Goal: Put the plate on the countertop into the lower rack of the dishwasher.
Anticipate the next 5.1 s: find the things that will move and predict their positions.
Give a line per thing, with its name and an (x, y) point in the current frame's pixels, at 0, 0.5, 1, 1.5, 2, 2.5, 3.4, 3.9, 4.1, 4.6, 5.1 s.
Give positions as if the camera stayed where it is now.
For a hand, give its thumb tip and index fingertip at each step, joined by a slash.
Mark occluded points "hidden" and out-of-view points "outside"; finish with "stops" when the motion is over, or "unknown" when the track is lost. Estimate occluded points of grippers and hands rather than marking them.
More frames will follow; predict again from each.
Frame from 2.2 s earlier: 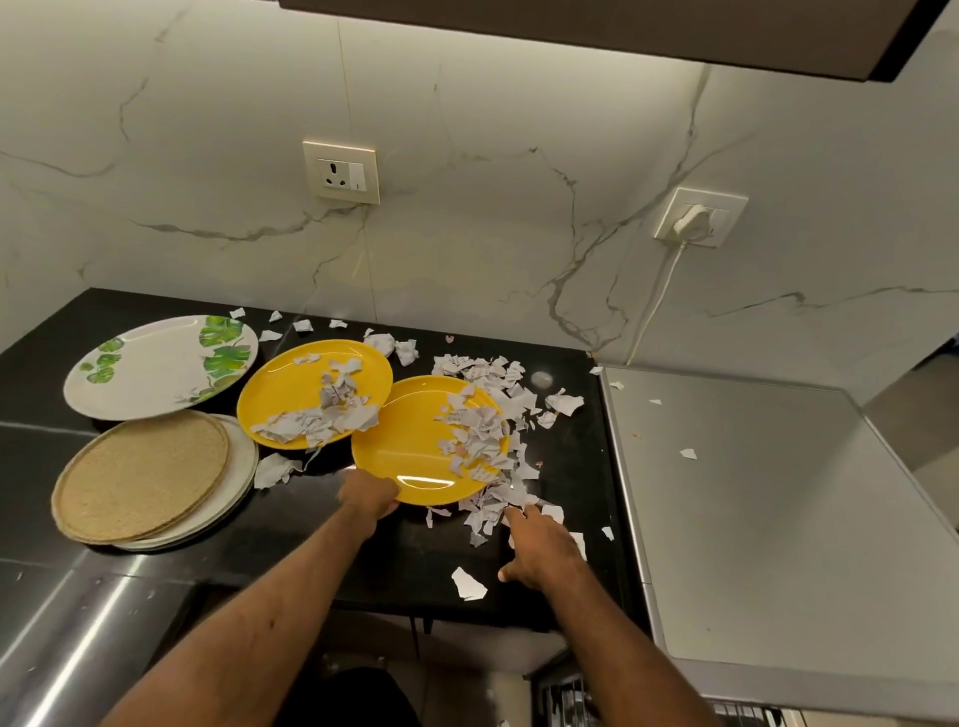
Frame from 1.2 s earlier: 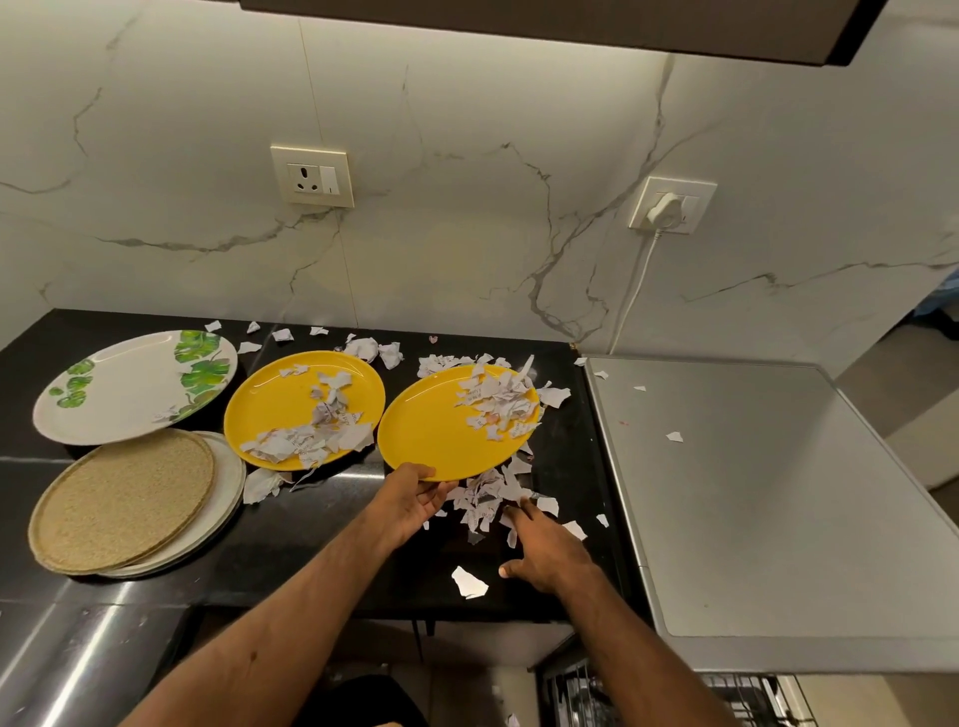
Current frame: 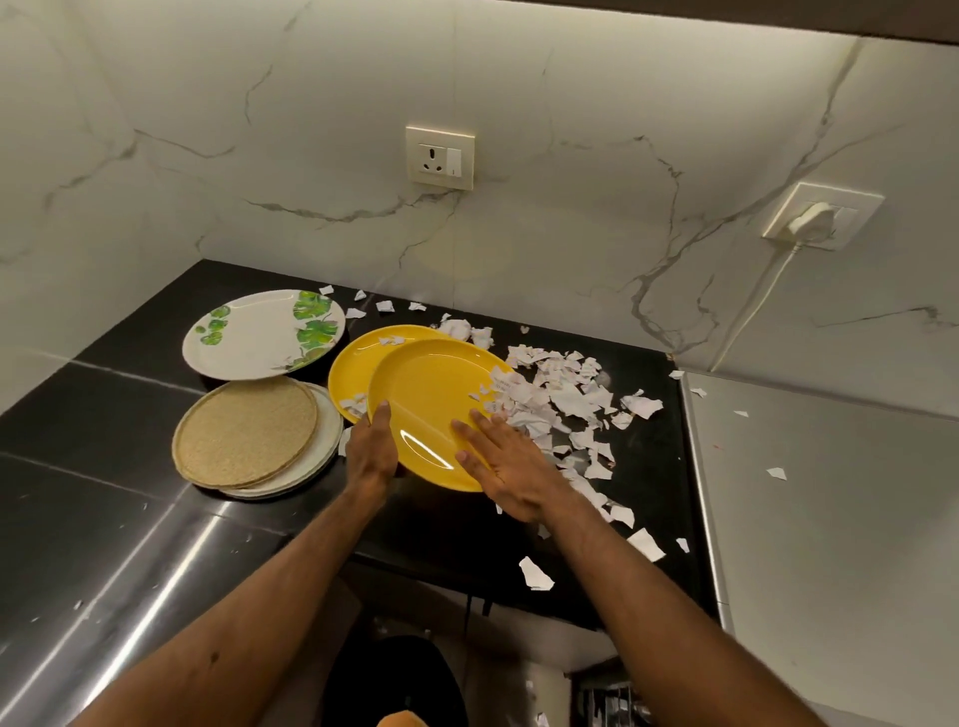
yellow plate: (442, 412) (440, 445) (466, 465) (411, 394) (538, 457) (797, 589) outside outside outside outside outside
left hand: (379, 397)/(387, 405) (360, 416)/(382, 425) (398, 412)/(405, 416) (346, 385)/(363, 401) (485, 420)/(481, 422) (751, 538)/(738, 508) outside outside outside outside outside
right hand: (460, 453)/(457, 419) (479, 428)/(492, 396) (487, 437)/(508, 407) (507, 469)/(509, 460) (627, 463)/(616, 473) (903, 672)/(880, 664) outside outside outside outside outside

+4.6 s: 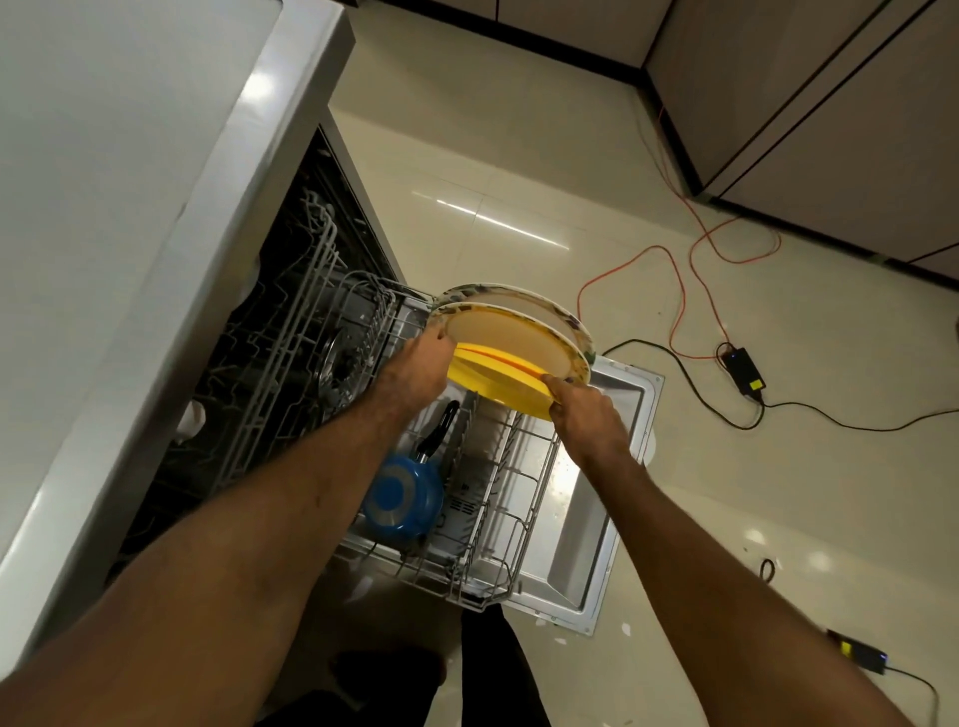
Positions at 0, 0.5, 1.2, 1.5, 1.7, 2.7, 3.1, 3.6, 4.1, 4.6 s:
yellow plate: (501, 384) (501, 394) (496, 376) (504, 381) (505, 390) (476, 390) stops
left hand: (433, 362)/(444, 348) (444, 393)/(457, 357) (434, 353)/(433, 351) (441, 364)/(440, 355) (443, 387)/(452, 370) (407, 431)/(419, 330) (172, 514)/(97, 320) outside outside outside
right hand: (554, 402)/(545, 373) (546, 420)/(558, 400) (548, 384)/(552, 381) (556, 391)/(559, 386) (566, 405)/(564, 398) (453, 428)/(495, 337) (76, 550)/(145, 328) outside outside outside

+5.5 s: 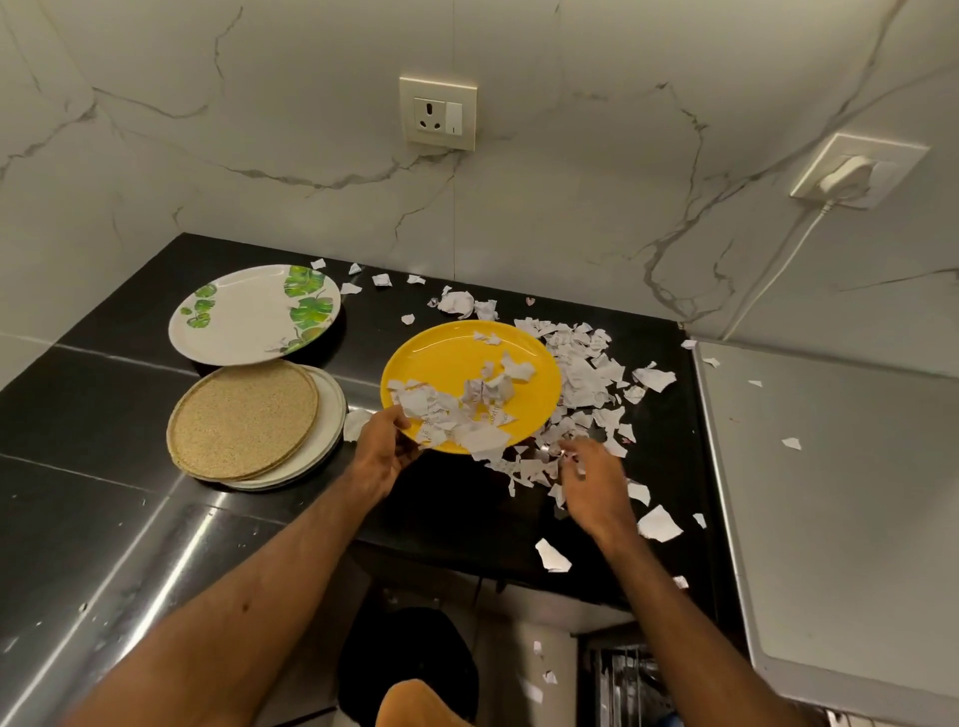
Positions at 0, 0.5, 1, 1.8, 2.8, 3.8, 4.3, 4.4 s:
yellow plate: (470, 385) (576, 418) (584, 433) (586, 446) (640, 484) outside outside outside
left hand: (408, 429)/(414, 419) (497, 405)/(486, 405) (632, 498)/(657, 462) (666, 488)/(695, 460) (621, 387)/(607, 381) outside outside outside
right hand: (557, 458)/(558, 442) (631, 454)/(609, 454) (662, 475)/(633, 465) (675, 480)/(644, 481) (772, 527)/(756, 518) outside outside outside

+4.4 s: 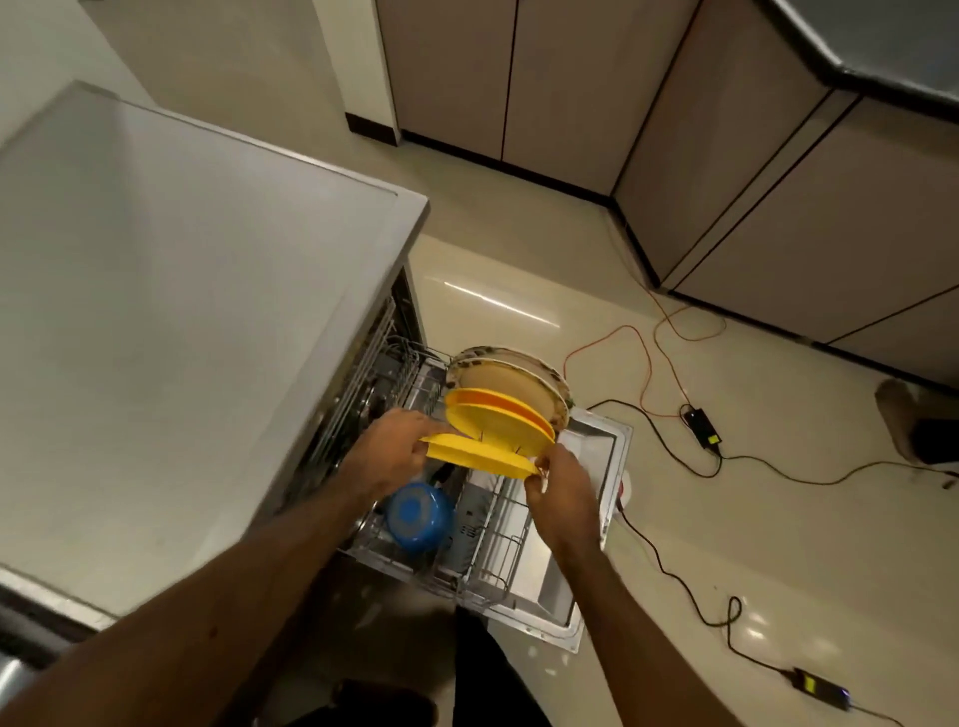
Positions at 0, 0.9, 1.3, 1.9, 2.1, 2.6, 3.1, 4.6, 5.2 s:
yellow plate: (481, 456) (502, 443) (511, 430) (510, 430) (510, 431) (501, 431) (497, 424) (492, 442) (492, 442)
left hand: (417, 446)/(450, 426) (449, 424)/(480, 409) (467, 407)/(486, 395) (463, 410)/(478, 397) (464, 409)/(477, 395) (456, 410)/(462, 388) (444, 409)/(448, 399) (392, 516)/(417, 436) (19, 705)/outside
right hand: (531, 476)/(532, 459) (544, 470)/(534, 439) (550, 456)/(544, 435) (553, 458)/(545, 440) (553, 457)/(544, 435) (541, 454)/(539, 447) (540, 442)/(543, 434) (379, 515)/(380, 414) outside

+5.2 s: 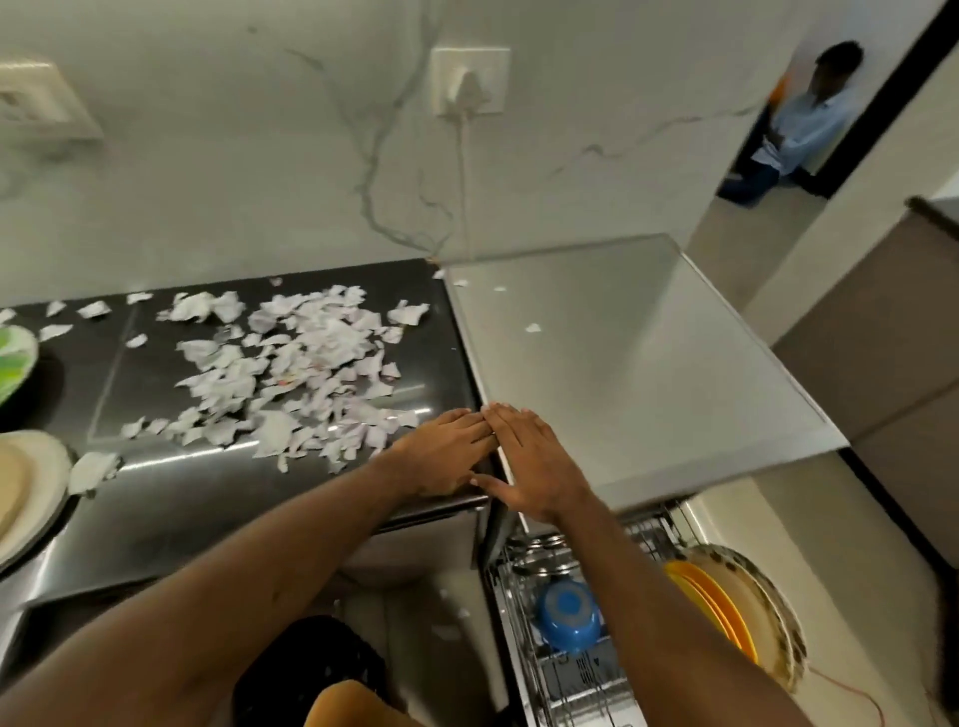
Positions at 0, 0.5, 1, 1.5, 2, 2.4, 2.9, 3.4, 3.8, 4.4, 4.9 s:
white plate with green leaf print: (9, 364) (9, 364) (9, 364) (9, 364) (9, 364) outside outside (95, 349) (189, 362) (254, 374) (193, 398)
beige speckled plate: (7, 489) (7, 489) outside outside outside stops
left hand: (488, 477)/(509, 427) (216, 487)/(225, 446) (6, 549)/outside (50, 494)/(33, 484) (15, 409)/(32, 418) outside/(27, 406) outside (16, 402)/(12, 394) (55, 426)/(66, 410) (97, 433)/(118, 418) (45, 470)/(55, 452)
right hand: (471, 473)/(488, 407) (256, 484)/(246, 435) (232, 478)/(217, 444) (232, 486)/(225, 450) (220, 473)/(201, 438) (222, 472)/(176, 426) (221, 463)/(167, 421) (226, 481)/(170, 425) (218, 435)/(205, 407) (61, 445)/(88, 408) (222, 428)/(267, 390)

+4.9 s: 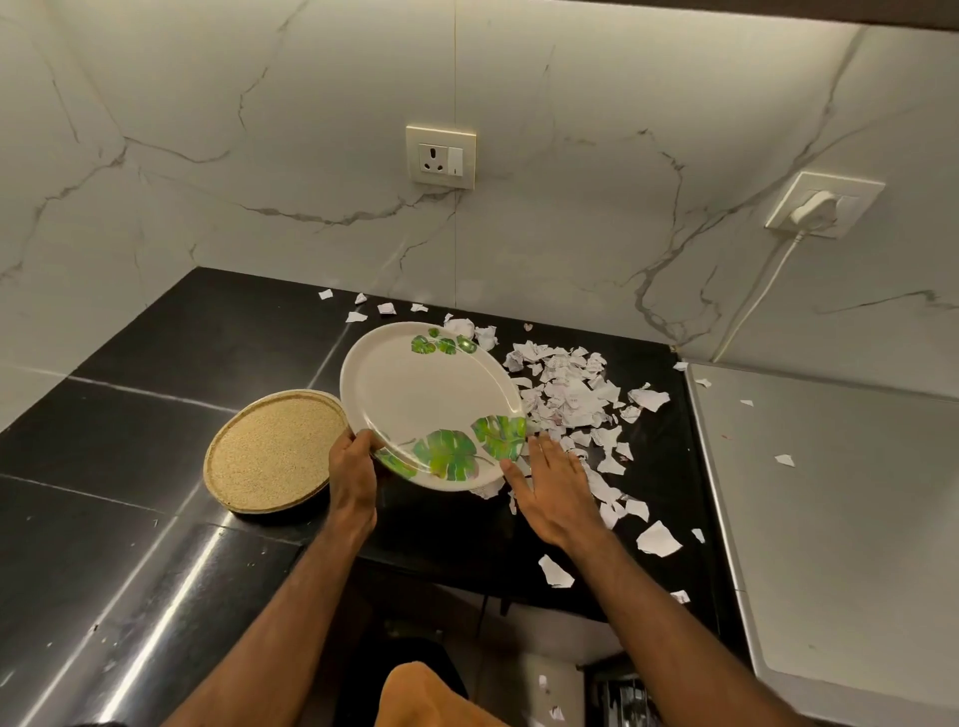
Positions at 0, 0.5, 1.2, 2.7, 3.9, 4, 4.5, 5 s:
white plate with green leaf print: (433, 405) (454, 414) (608, 409) outside outside outside outside outside
left hand: (379, 444)/(388, 431) (378, 438)/(386, 437) (505, 385)/(508, 379) outside outside outside outside outside
right hand: (506, 460)/(533, 434) (543, 426)/(562, 412) (695, 466)/(702, 451) outside outside outside outside outside

